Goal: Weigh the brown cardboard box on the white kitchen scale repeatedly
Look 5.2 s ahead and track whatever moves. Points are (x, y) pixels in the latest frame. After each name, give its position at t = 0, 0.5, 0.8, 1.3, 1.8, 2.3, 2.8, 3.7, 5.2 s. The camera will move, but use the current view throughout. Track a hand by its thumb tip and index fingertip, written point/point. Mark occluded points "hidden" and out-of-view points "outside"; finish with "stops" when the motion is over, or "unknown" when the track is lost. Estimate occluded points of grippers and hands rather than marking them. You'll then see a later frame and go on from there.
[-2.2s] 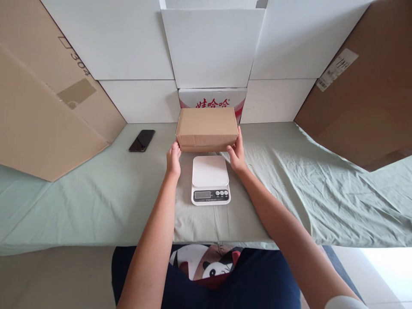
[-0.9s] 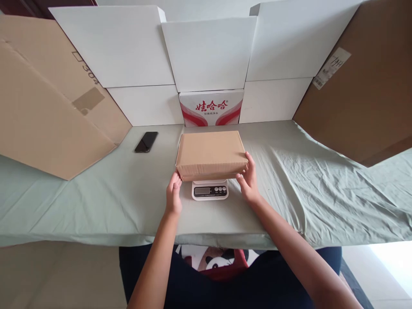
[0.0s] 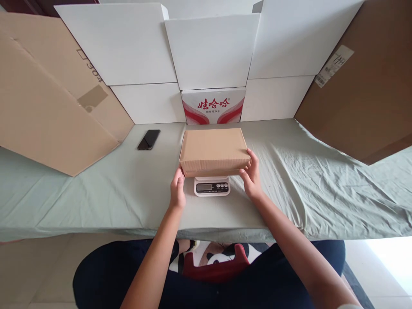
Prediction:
small brown cardboard box: (214, 151) (213, 151) (214, 151) (214, 150) (212, 129) (212, 134) (211, 135) (214, 145) (212, 151)
left hand: (180, 176)/(184, 162) (179, 177)/(185, 162) (180, 176)/(185, 163) (182, 174)/(186, 162) (184, 139)/(191, 136) (184, 143)/(189, 138) (184, 142)/(188, 137) (185, 177)/(183, 158) (181, 177)/(183, 162)
right hand: (240, 169)/(246, 150) (240, 169)/(246, 149) (240, 168)/(245, 149) (240, 167)/(245, 148) (232, 137)/(240, 122) (230, 141)/(239, 128) (230, 141)/(238, 129) (235, 171)/(250, 147) (241, 169)/(246, 155)

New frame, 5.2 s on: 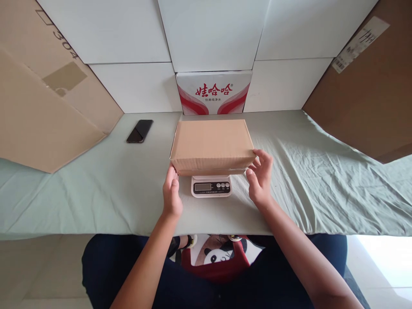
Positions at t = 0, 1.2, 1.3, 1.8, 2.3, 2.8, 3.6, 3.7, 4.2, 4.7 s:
small brown cardboard box: (212, 147) (213, 147) (212, 145) (209, 118) (209, 126) (208, 126) (208, 129) (209, 138) (214, 144) (214, 147)
left hand: (175, 178)/(178, 159) (175, 177)/(178, 159) (173, 178)/(178, 158) (178, 132)/(184, 122) (181, 136)/(186, 131) (163, 133)/(171, 127) (168, 162)/(174, 143) (167, 175)/(174, 154) (167, 182)/(176, 160) (168, 183)/(178, 162)
right hand: (247, 169)/(253, 152) (245, 169)/(251, 147) (244, 171)/(252, 146) (237, 127)/(244, 109) (231, 134)/(235, 120) (245, 133)/(251, 122) (236, 156)/(249, 127) (238, 167)/(252, 139) (243, 173)/(253, 147) (244, 171)/(253, 147)

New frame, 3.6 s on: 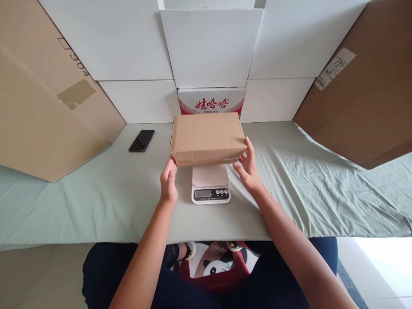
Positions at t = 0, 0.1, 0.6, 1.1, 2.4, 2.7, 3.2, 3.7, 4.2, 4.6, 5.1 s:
small brown cardboard box: (208, 139) (209, 147) (213, 153) (213, 155) (214, 155) (214, 155) (213, 155) (213, 155) (210, 143) (210, 131) (210, 137)
left hand: (171, 169)/(176, 152) (169, 182)/(176, 162) (170, 189)/(178, 168) (171, 189)/(179, 170) (167, 189)/(176, 169) (168, 189)/(177, 169) (169, 189)/(178, 170) (169, 188)/(178, 170) (167, 166)/(178, 153) (177, 145)/(184, 138) (179, 146)/(186, 142)
right hand: (234, 164)/(245, 138) (236, 174)/(247, 148) (240, 179)/(249, 156) (241, 177)/(249, 156) (242, 176)/(250, 152) (242, 176)/(250, 153) (243, 176)/(250, 153) (242, 177)/(249, 154) (242, 153)/(244, 133) (234, 137)/(236, 124) (231, 143)/(234, 131)

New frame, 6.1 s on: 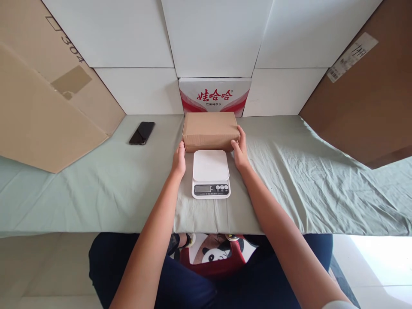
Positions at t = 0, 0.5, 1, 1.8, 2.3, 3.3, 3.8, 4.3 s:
small brown cardboard box: (210, 131) (210, 129) (214, 147) (214, 151) (213, 151) (213, 121) (210, 130) (210, 130)
left hand: (180, 141)/(187, 136) (181, 142)/(183, 133) (175, 185)/(180, 161) (172, 184)/(180, 162) (169, 183)/(173, 160) unknown
right hand: (232, 139)/(237, 126) (231, 139)/(240, 121) (241, 168)/(254, 143) (241, 167)/(249, 147) (246, 165)/(255, 145) (237, 133)/(245, 116) (229, 138)/(236, 123) (235, 138)/(239, 125)

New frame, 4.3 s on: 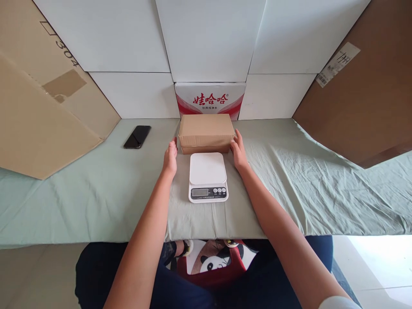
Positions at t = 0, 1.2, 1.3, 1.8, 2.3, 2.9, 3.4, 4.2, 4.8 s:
small brown cardboard box: (206, 133) (212, 153) (209, 152) (209, 154) (209, 153) (207, 129) (206, 133) (205, 134) (208, 132)
left hand: (168, 141)/(175, 136) (168, 192)/(179, 167) (167, 191)/(178, 167) (167, 189)/(177, 165) (168, 187)/(176, 165) (179, 142)/(182, 135) (177, 144)/(180, 137) (177, 144)/(182, 138) (181, 164)/(176, 140)
right hand: (232, 140)/(235, 128) (239, 177)/(253, 153) (238, 177)/(251, 153) (238, 175)/(248, 152) (239, 175)/(249, 150) (229, 140)/(234, 126) (235, 137)/(239, 126) (229, 140)/(233, 126) (238, 155)/(247, 129)

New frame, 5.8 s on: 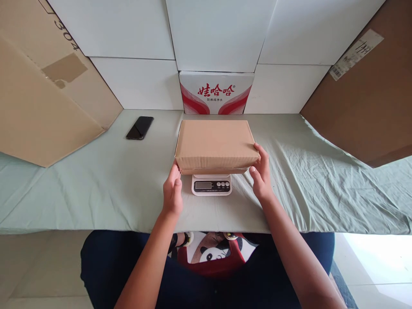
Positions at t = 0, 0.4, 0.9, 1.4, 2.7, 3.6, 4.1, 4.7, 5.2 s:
small brown cardboard box: (216, 146) (216, 146) (216, 146) (216, 118) (213, 124) (218, 141) (216, 145) stops
left hand: (178, 177)/(181, 157) (155, 176)/(152, 154) (173, 175)/(174, 155) (169, 135)/(184, 123) unknown
right hand: (251, 168)/(254, 145) (258, 163)/(272, 139) (255, 164)/(263, 140) (247, 133)/(253, 114) (233, 133)/(236, 119) (243, 166)/(264, 142) (247, 164)/(253, 144) (250, 163)/(254, 145) (251, 163)/(257, 142)

